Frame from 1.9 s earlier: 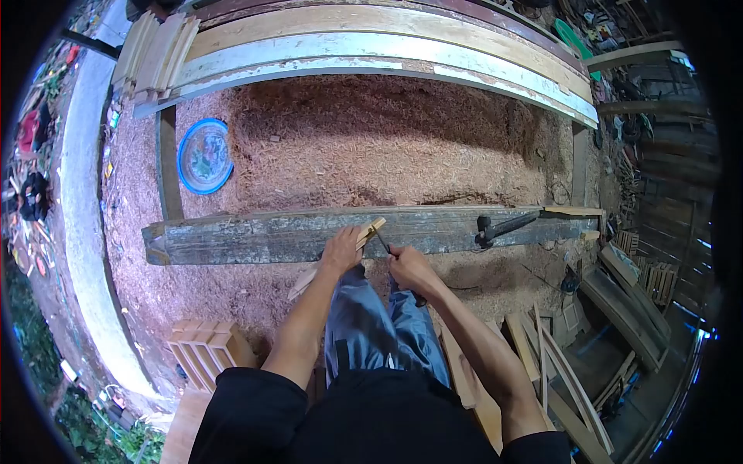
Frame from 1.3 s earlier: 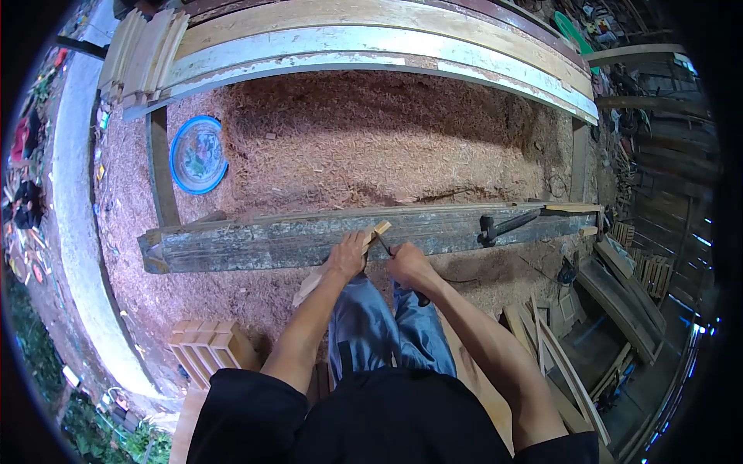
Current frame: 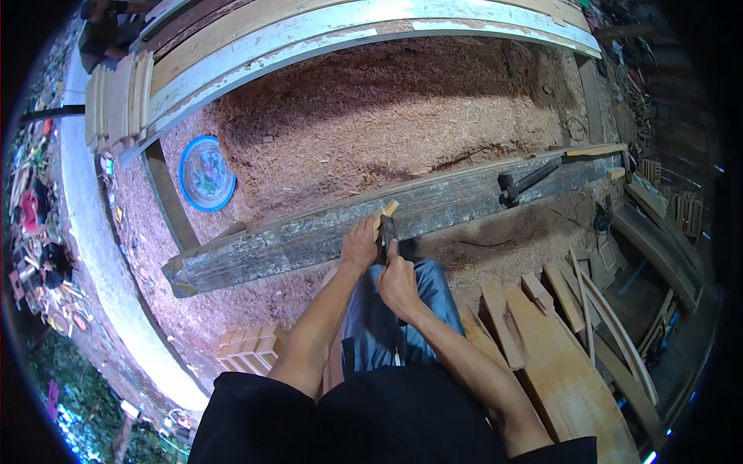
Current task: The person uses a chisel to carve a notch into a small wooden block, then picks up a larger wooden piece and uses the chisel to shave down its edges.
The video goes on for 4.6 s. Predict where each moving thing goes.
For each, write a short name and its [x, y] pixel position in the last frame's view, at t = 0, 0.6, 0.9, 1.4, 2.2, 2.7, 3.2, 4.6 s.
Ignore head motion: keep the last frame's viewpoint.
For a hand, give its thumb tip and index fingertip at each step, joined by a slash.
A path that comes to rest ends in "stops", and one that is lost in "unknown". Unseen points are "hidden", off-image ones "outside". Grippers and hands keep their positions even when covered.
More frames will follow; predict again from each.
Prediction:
wide steel chisel: [389, 239] [400, 262] [405, 266] [394, 248] [373, 252] [391, 252] stops
right hand: [390, 267]/[394, 249] [399, 287]/[407, 266] [409, 290]/[410, 270] [403, 268]/[403, 256] [357, 278]/[371, 264] [395, 274]/[399, 261] [384, 278]/[390, 265] [384, 275]/[389, 265]

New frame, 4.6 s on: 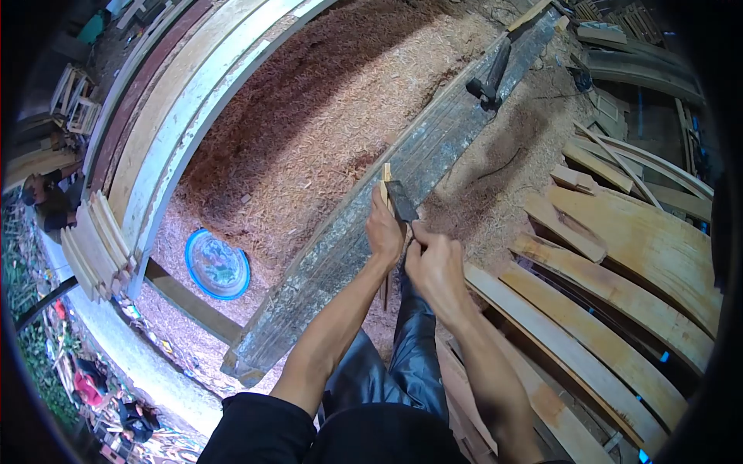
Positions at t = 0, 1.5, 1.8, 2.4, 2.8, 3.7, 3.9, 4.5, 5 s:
wide steel chisel: [406, 212] [397, 220] [399, 215] [398, 215] [397, 210] [423, 191] [415, 181] [399, 192] [410, 201]
right hand: [417, 242]/[416, 230] [396, 255]/[403, 230] [407, 249]/[409, 227] [399, 250]/[405, 236] [397, 245]/[405, 223] [455, 200]/[447, 187] [442, 182]/[439, 173] [419, 219]/[420, 214] [430, 237]/[434, 212]

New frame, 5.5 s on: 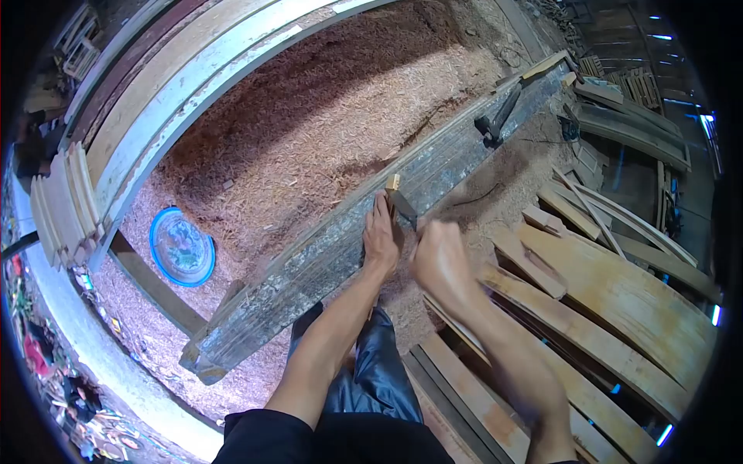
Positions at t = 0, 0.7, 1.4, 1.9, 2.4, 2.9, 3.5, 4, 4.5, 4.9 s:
wide steel chisel: [409, 213] [422, 230] [407, 226] [406, 218] [419, 223] [409, 215] [405, 228] [421, 227] [409, 228] [406, 221]
short wooden board with tenons: [389, 197] [391, 199] [389, 199] [389, 200] [391, 201] [392, 199] [388, 201] [394, 203] [388, 196] [391, 167]
right hand: [421, 240]/[424, 237] [439, 254]/[439, 246] [413, 271]/[419, 243] [404, 261]/[415, 236] [427, 261]/[429, 239] [405, 253]/[418, 231] [404, 272]/[414, 245] [426, 265]/[431, 243] [406, 267]/[418, 241] [397, 259]/[412, 233]

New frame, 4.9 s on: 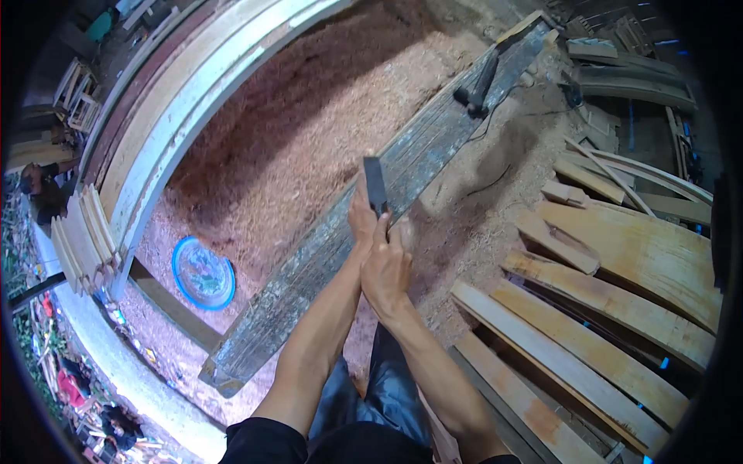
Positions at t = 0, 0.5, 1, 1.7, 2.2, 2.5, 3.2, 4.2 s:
wide steel chisel: [378, 202] [411, 209] [414, 220] [410, 229] [383, 217] [369, 209] hidden [406, 171]
short wooden board with tenons: [367, 155] [365, 227] [366, 245] [328, 276] [312, 265] [331, 236] [332, 231] [300, 306]
left hand: [377, 202]/[359, 176] [358, 276]/[346, 252] [338, 267]/[335, 223] [311, 286]/[306, 262] [307, 306]/[291, 274] [329, 268]/[314, 239] [335, 264]/[322, 234] [287, 363]/[274, 350]
right hand: [375, 244]/[389, 214] [421, 237]/[423, 214] [424, 231]/[420, 225] [421, 233]/[423, 223] [399, 216]/[399, 214] [385, 203]/[384, 202] [350, 214]/[352, 208] [439, 180]/[422, 159]

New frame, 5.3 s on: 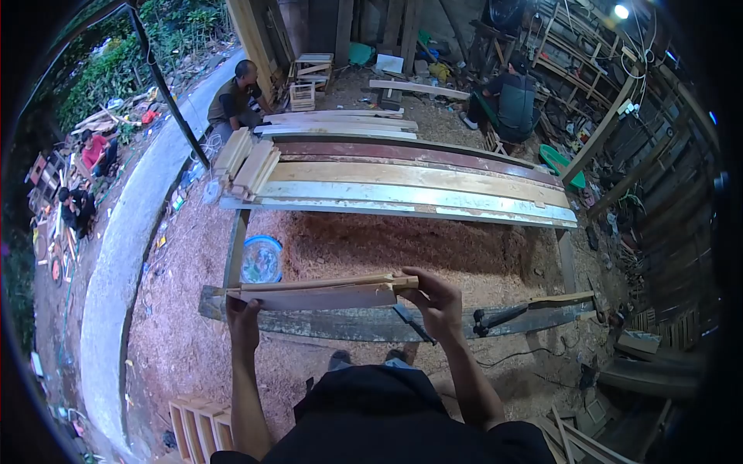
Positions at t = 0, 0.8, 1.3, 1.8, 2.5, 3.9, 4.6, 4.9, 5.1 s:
short wooden board with tenons: [323, 293] [303, 314] [313, 318] [338, 320] [351, 319] [309, 308] [293, 302] [303, 304] [316, 307]
left hand: [254, 300]/[246, 284] [235, 298]/[235, 295] [225, 303]/[237, 300] [245, 303]/[256, 301] [255, 303]/[266, 301] [232, 288]/[243, 293] [222, 287]/[227, 276] [235, 285]/[242, 275] [257, 291]/[255, 278]
right hand: [403, 291]/[405, 267] [384, 311]/[387, 281] [399, 308]/[402, 280] [428, 310]/[424, 290] [441, 309]/[438, 286] [390, 298]/[395, 279] [373, 299]/[380, 280] [386, 303]/[385, 293] [397, 308]/[394, 300]

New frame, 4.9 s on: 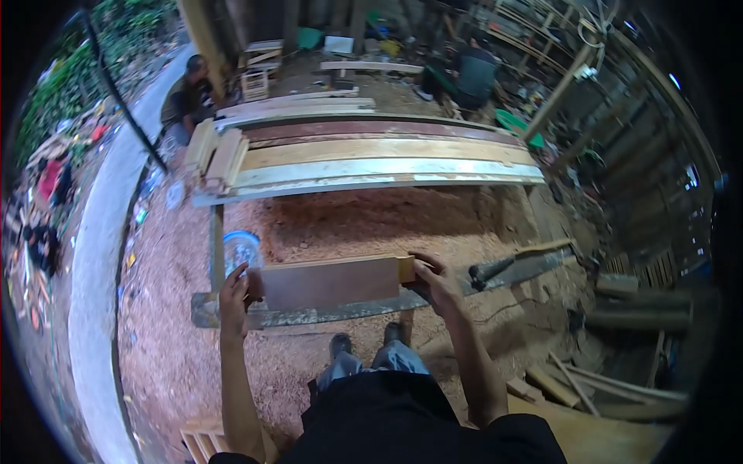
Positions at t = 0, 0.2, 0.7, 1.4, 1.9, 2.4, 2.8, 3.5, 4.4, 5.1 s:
wide steel chisel: [423, 293] [423, 293] [423, 293] [423, 293] [413, 289] [413, 293] [413, 293] [394, 298] [385, 295] [376, 296]
short wooden board with tenons: [331, 282] [343, 283] [353, 332] [329, 304] [332, 300] [333, 305] [323, 294] stops
left hand: [247, 279]/[251, 266] [272, 281]/[264, 267] [312, 334]/[299, 323] [310, 318]/[298, 305] [334, 307]/[317, 299] [327, 293]/[303, 305] [325, 282]/[302, 277] stops
right hand: [417, 262]/[410, 253] [427, 265]/[419, 259] [400, 326]/[397, 321] [385, 304]/[386, 295] [416, 288]/[418, 277] [420, 290]/[414, 279] [401, 286]/[404, 292] [369, 297]/[376, 303] [365, 293]/[371, 293] [354, 295]/[360, 295]

